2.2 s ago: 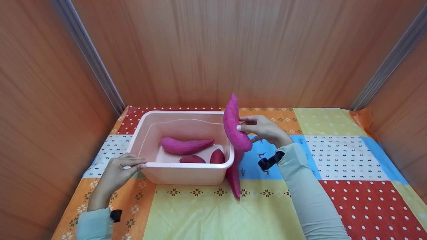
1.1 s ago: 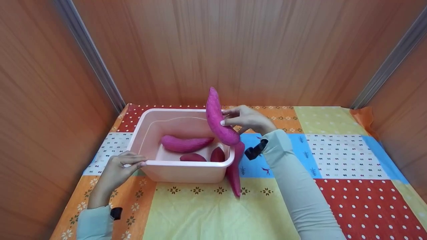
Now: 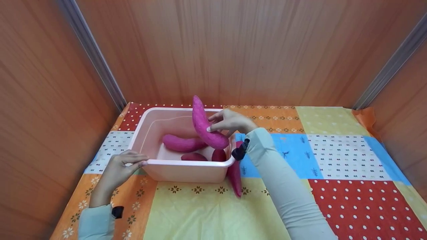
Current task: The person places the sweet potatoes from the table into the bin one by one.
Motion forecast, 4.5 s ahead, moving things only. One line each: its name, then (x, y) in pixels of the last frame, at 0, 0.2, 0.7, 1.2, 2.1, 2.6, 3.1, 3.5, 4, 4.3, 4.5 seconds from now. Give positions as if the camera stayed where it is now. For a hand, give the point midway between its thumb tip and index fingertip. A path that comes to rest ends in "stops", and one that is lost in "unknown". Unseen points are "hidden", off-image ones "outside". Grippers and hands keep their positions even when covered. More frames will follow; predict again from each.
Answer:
curved magenta sweet potato: (203, 126) (201, 127) (198, 131) (197, 134) (191, 143) (199, 158) stops
right hand: (204, 127) (203, 127) (199, 131) (198, 135) (194, 141) (196, 139) (197, 138) (199, 136) (199, 134) (203, 132) (204, 131)

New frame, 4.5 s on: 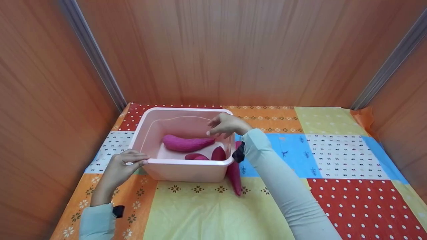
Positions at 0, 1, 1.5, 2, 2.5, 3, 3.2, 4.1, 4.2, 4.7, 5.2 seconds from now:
right hand: (204, 131) (214, 125) (221, 124) (228, 124) (233, 130) (236, 141) (237, 145) (234, 160) (234, 160) (231, 162) (229, 161)

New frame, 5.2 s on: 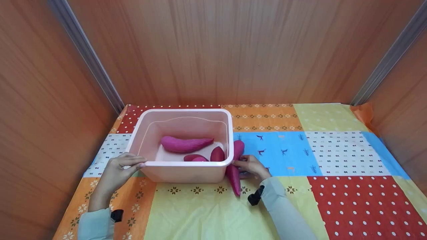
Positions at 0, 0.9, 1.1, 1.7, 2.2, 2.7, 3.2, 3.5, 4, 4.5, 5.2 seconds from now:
long magenta sweet potato with a rounded end: (233, 169) (233, 168) (233, 169) (233, 168) (234, 168) (237, 164) (240, 157) (241, 151) (243, 141) (243, 134) (239, 125)
right hand: (229, 161) (231, 160) (230, 160) (229, 160) (231, 160) (236, 158) (238, 151) (239, 146) (240, 137) (241, 130) (236, 122)

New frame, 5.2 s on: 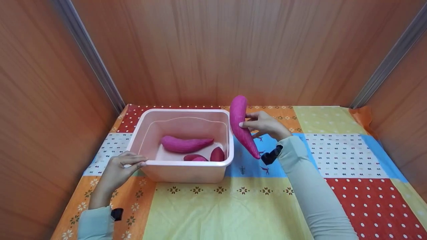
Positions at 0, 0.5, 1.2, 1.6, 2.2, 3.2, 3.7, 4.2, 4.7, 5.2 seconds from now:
long magenta sweet potato with a rounded end: (239, 126) (229, 122) (214, 120) (205, 119) (198, 122) (191, 131) (191, 136) (189, 140) (188, 148) (188, 148)
right hand: (236, 123) (227, 120) (211, 117) (203, 117) (198, 119) (190, 129) (190, 135) stops

